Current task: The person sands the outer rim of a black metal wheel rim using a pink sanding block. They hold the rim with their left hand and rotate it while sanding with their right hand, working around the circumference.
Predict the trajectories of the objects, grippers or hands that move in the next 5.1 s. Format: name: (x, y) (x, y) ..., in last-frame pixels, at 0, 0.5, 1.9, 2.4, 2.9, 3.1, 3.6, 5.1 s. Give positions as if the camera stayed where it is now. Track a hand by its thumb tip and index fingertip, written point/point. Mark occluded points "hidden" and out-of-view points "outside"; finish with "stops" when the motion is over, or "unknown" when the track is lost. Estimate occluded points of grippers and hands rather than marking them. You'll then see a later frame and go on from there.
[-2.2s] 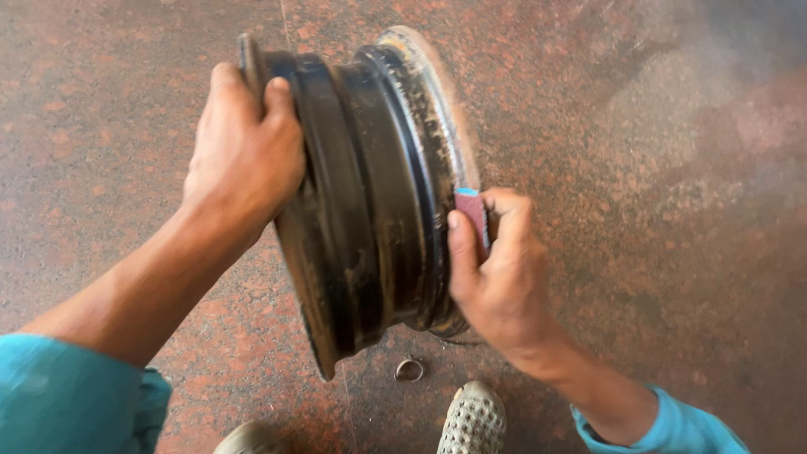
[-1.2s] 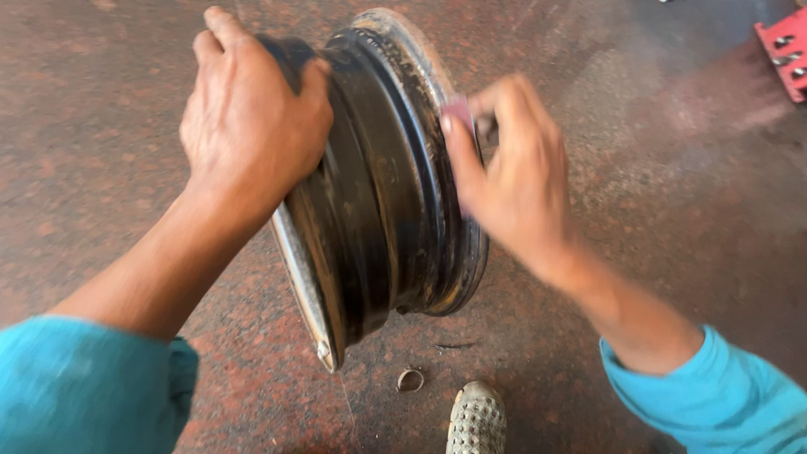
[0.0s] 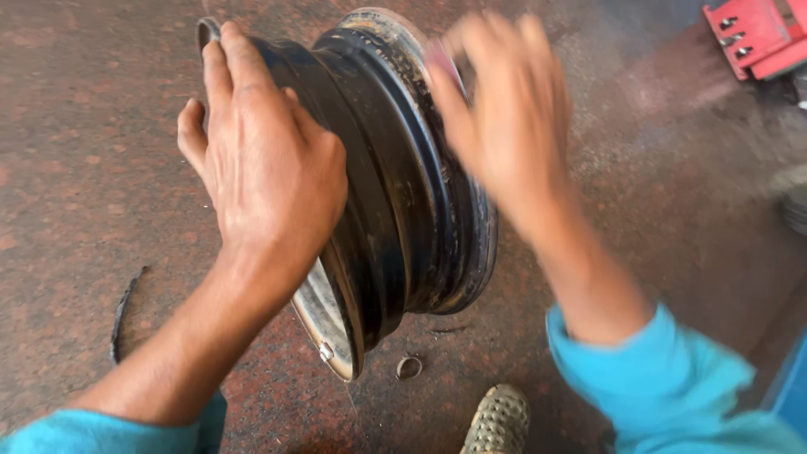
black metal wheel rim: (358, 192) (353, 184) (359, 174) (363, 170) (371, 178) (370, 174) (368, 170) (362, 178)
pink sanding block: (445, 73) (484, 168) (475, 135) (489, 148) (448, 59) (495, 164) (478, 103) (476, 143)
left hand: (284, 102)/(217, 27) (290, 104)/(228, 34) (293, 115)/(238, 44) (299, 117)/(251, 46) (305, 123)/(256, 53) (301, 110)/(249, 45) (300, 111)/(250, 42) (295, 107)/(249, 41)
right hand: (437, 70)/(455, 76) (460, 136)/(473, 137) (451, 112)/(472, 120) (465, 124)/(481, 136) (433, 49)/(455, 61) (472, 135)/(487, 139) (460, 98)/(473, 107) (456, 138)/(464, 125)

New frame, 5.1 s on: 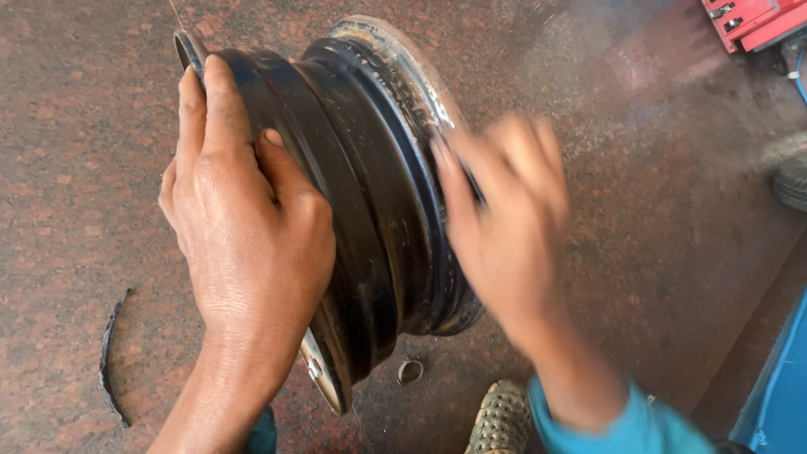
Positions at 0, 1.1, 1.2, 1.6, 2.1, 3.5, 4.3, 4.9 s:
black metal wheel rim: (338, 208) (358, 211) (356, 210) (346, 208) (355, 206) (354, 220) (353, 220) (352, 229)
pink sanding block: (460, 166) (451, 86) (485, 182) (479, 175) (479, 184) (457, 168) (433, 109) (443, 150)
left hand: (258, 137)/(201, 64) (258, 119)/(212, 49) (252, 104)/(204, 39) (258, 122)/(198, 43) (257, 109)/(212, 31) (249, 120)/(203, 44) (245, 119)/(207, 46) (248, 137)/(217, 54)
right hand: (439, 161)/(447, 146) (433, 76)/(452, 89) (465, 170)/(475, 180) (455, 147)/(468, 157) (474, 179)/(478, 189) (499, 167)/(449, 153) (466, 133)/(433, 123) (473, 170)/(447, 164)

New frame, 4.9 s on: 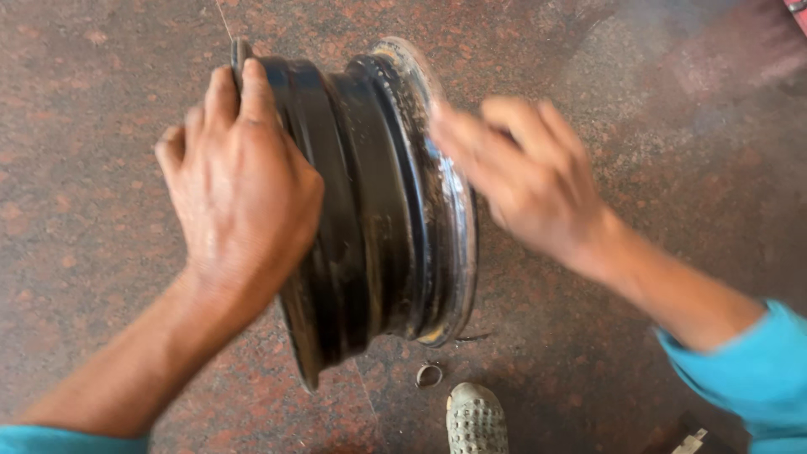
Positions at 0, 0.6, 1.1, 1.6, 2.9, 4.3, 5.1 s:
pink sanding block: (438, 132) (447, 143) (453, 153) (423, 87) (403, 82) (436, 129) (495, 32)
left hand: (264, 127)/(239, 60) (355, 162)/(253, 82) (335, 142)/(250, 84) (339, 150)/(259, 77) (331, 158)/(247, 88) (339, 135)/(248, 74) (340, 153)/(252, 100)
right hand: (468, 151)/(440, 146) (470, 161)/(447, 152) (486, 155)/(448, 145) (468, 114)/(425, 104) (449, 100)/(406, 96) (460, 142)/(433, 140) (495, 46)/outside

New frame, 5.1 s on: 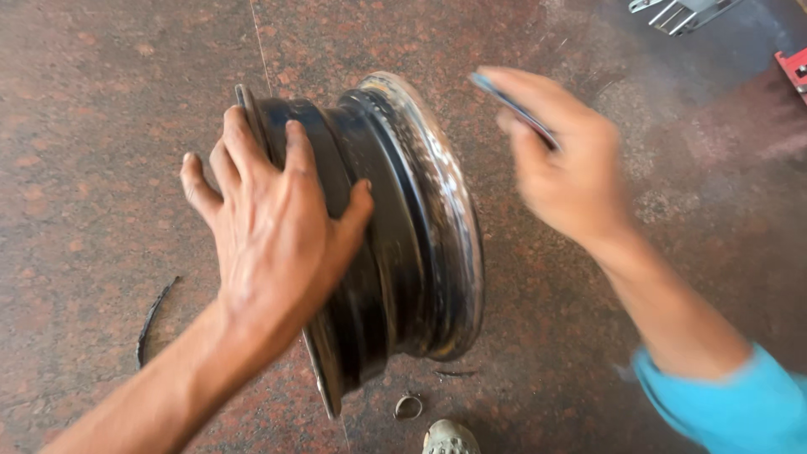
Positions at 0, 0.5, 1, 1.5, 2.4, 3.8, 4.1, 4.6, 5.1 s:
black metal wheel rim: (366, 237) (359, 220) (356, 226) (356, 229) (354, 232) (355, 236) (351, 235) (351, 237) (349, 245)
pink sanding block: (514, 110) (477, 184) (481, 193) (509, 215) (478, 219) (485, 220) (486, 218) (481, 216) (440, 169)
left hand: (359, 194)/(286, 136) (360, 188)/(327, 142) (358, 196)/(325, 144) (356, 194)/(322, 144) (354, 193)/(323, 142) (355, 188)/(321, 144) (358, 192)/(323, 141) (355, 195)/(318, 146) (381, 229)/(338, 172)
right hand: (513, 121)/(489, 75) (466, 175)/(465, 175) (464, 160)/(478, 176) (500, 178)/(501, 186) (454, 185)/(468, 195) (457, 185)/(473, 193) (458, 183)/(472, 189) (451, 182)/(470, 191) (420, 132)/(437, 135)

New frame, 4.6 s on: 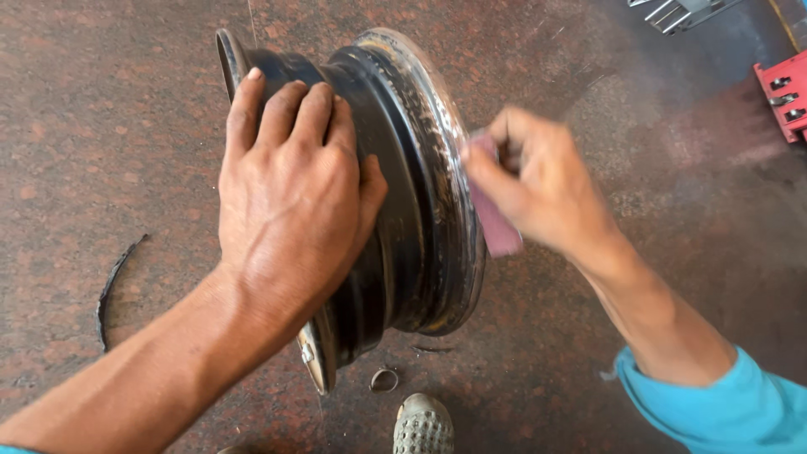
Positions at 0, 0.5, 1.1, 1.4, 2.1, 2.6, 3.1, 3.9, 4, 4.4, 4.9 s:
black metal wheel rim: (357, 204) (355, 213) (344, 207) (339, 203) (343, 205) (339, 218) (338, 217) (342, 225) (338, 223) (337, 219) (330, 219)
pink sanding block: (492, 194) (454, 141) (465, 132) (468, 134) (456, 129) (479, 156) (469, 147) (449, 137) (483, 202) (484, 190) (478, 191)
left hand: (366, 158)/(329, 99) (391, 198)/(348, 131) (409, 224)/(348, 149) (411, 226)/(358, 174) (403, 364)/(401, 211) (442, 326)/(393, 205) (441, 272)/(374, 238) (421, 261)/(371, 230) (415, 261)/(365, 235) stops
right hand: (465, 156)/(482, 167) (438, 98)/(455, 104) (444, 103)/(469, 117) (452, 115)/(472, 124) (437, 105)/(465, 123) (449, 144)/(478, 146) (443, 131)/(472, 135) (432, 118)/(454, 128) (455, 155)/(476, 164) (459, 154)/(482, 164) (459, 150)/(481, 159)

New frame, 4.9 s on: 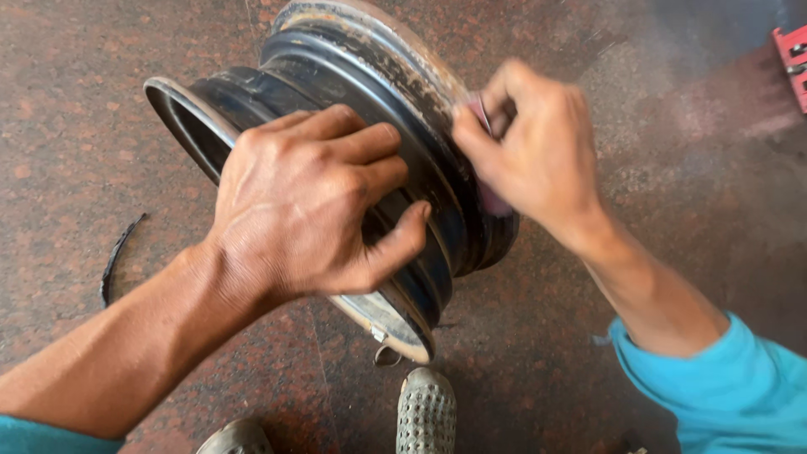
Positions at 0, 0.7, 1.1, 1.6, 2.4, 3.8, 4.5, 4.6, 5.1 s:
black metal wheel rim: (338, 173) (335, 169) (334, 160) (347, 156) (323, 134) (333, 135) (331, 131) (327, 129) (329, 123)
pink sanding block: (484, 151) (485, 145) (482, 155) (497, 191) (473, 114) (429, 109) (436, 104) (427, 60) (425, 62)
left hand: (419, 208)/(373, 191) (426, 224)/(387, 196) (371, 195)/(351, 169) (374, 122)/(361, 96) (339, 93)/(308, 53) (348, 88)/outside (341, 90)/(287, 2) stops
right hand: (466, 109)/(487, 118) (460, 118)/(492, 138) (459, 144)/(483, 146) (472, 171)/(497, 191) (448, 108)/(463, 104) (460, 121)/(427, 105) (472, 113)/(433, 100) (469, 75)/(425, 60) (452, 91)/(424, 80)

